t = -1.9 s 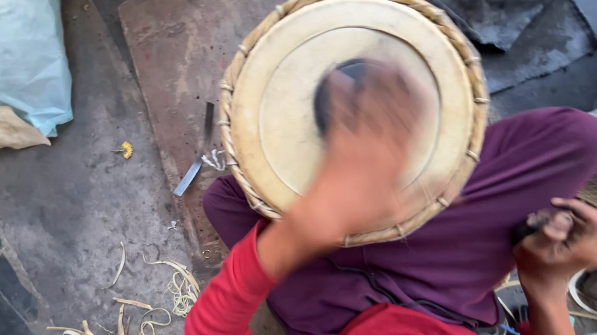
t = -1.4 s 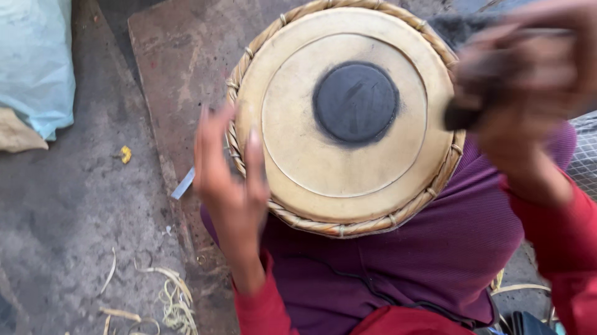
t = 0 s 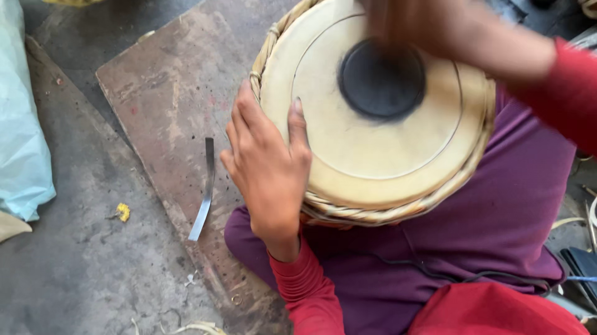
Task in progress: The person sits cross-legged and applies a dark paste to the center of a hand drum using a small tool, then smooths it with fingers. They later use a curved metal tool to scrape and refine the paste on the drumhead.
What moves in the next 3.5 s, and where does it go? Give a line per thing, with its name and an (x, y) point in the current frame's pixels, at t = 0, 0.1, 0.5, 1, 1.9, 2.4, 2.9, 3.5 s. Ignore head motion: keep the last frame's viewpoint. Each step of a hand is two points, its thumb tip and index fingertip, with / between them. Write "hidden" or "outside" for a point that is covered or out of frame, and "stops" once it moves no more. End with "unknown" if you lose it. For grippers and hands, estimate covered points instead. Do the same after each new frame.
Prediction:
hand drum with black center spot: (373, 98) (372, 103) (371, 97) (367, 111) (369, 115) (364, 115) (353, 105) (341, 107)
smooth black polishing stone: (396, 48) (385, 55) (342, 80) hidden hidden (315, 21) (285, 126) hidden
left hand: (299, 104)/(246, 81) (281, 132)/(248, 118) (243, 101)/(206, 72) (253, 105)/(226, 91) (248, 106)/(231, 103) (236, 128)/(221, 127) (311, 110)/(264, 105) (315, 45)/(307, 59)
right hand: (350, 74)/(335, 35) (352, 62)/(337, 25) (317, 110)/(303, 85) (306, 96)/(298, 74) (298, 69)/(303, 60) (311, 19)/(321, 15) outside (432, 12)/(391, 2)

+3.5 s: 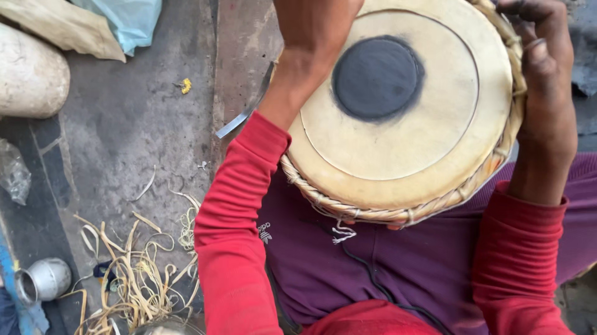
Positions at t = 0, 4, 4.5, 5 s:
hand drum with black center spot: (396, 98) (337, 81) (339, 76) (341, 76)
left hand: (410, 22)/(394, 33) outside (407, 36)/(397, 46) outside
right hand: (548, 46)/(520, 14) (444, 78)/(448, 65) (449, 72)/(454, 58) (452, 65)/(457, 58)

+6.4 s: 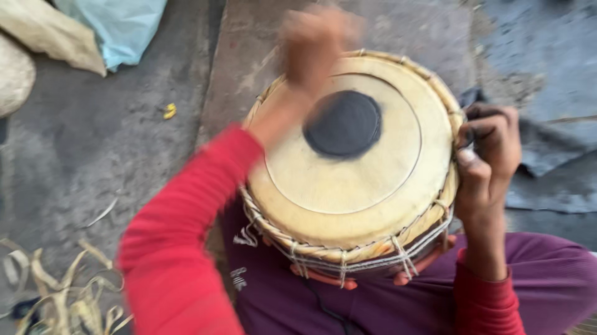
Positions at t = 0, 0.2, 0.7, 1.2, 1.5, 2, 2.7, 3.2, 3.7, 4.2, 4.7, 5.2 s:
hand drum with black center spot: (353, 156) (340, 147) (341, 144) (343, 153) (355, 155) (382, 174) (385, 166) (390, 177) (399, 185) (401, 186) (407, 188) (400, 188)
smooth black polishing stone: hidden hidden hidden hidden hidden (335, 172) (476, 138) (411, 151) (372, 107) (289, 278) (283, 286) (277, 294)
left hand: (360, 31)/(354, 40) (410, 131)/(403, 137) (334, 63)/(330, 72) (339, 29)/(335, 38) (328, 45)/(326, 54) (370, 159)/(355, 156) (288, 166)/(271, 157) (336, 130)/(323, 93) (341, 129)/(333, 92) (338, 135)/(329, 93) (340, 133)/(331, 100) (333, 138)/(323, 108)
right hand: (457, 149)/(460, 132) (448, 141)/(450, 129) (448, 148)/(451, 140) (446, 145)/(448, 135) (469, 145)/(468, 132) (482, 158)/(477, 138) (435, 142)/(460, 129) (437, 89)/(405, 114) (349, 160)/(348, 125) (322, 200)/(317, 165) (361, 161)/(361, 127) (316, 214)/(312, 180)

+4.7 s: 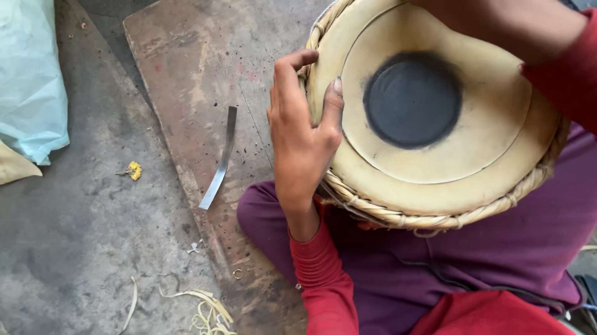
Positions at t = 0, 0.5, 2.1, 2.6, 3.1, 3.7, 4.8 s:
hand drum with black center spot: (438, 93) (436, 94) (433, 92) (427, 94) (429, 95) (429, 92) (429, 85)
smooth black polishing stone: (393, 260) (394, 272) (423, 29) (418, 34) (406, 44) hidden hidden
left hand: (335, 80)/(307, 50) (332, 88)/(305, 62) (324, 122)/(336, 94) (360, 141)/(389, 130) (333, 109)/(336, 82) (330, 88)/(296, 58) (322, 82)/(285, 55)
right hand: (393, 84)/(369, 49) (375, 168)/(349, 137) (435, 41)/(420, 11) (430, 48)/(414, 20) (396, 52)/(379, 26) (362, 140)/(342, 118) (369, 83)/(351, 58)

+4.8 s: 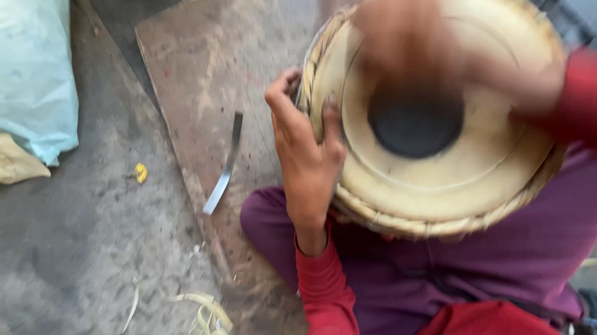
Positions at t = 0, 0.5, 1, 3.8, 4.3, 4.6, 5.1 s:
hand drum with black center spot: (434, 107) (444, 99) (445, 100) (395, 76) (397, 80) (393, 82) (380, 82)
right hand: (376, 105)/(360, 80) (392, 123)/(376, 101) (387, 158)/(370, 138) (494, 23)/(488, 4) (501, 4)/outside outside outside

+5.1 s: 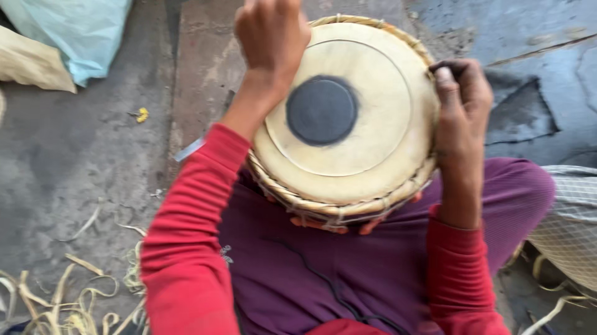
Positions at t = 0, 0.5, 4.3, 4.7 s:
hand drum with black center spot: (343, 114) (346, 117) (341, 99) (371, 106)
right hand: (443, 71)/(437, 72) (453, 77)/(443, 77) (452, 126)/(457, 115) (476, 138)/(486, 130)

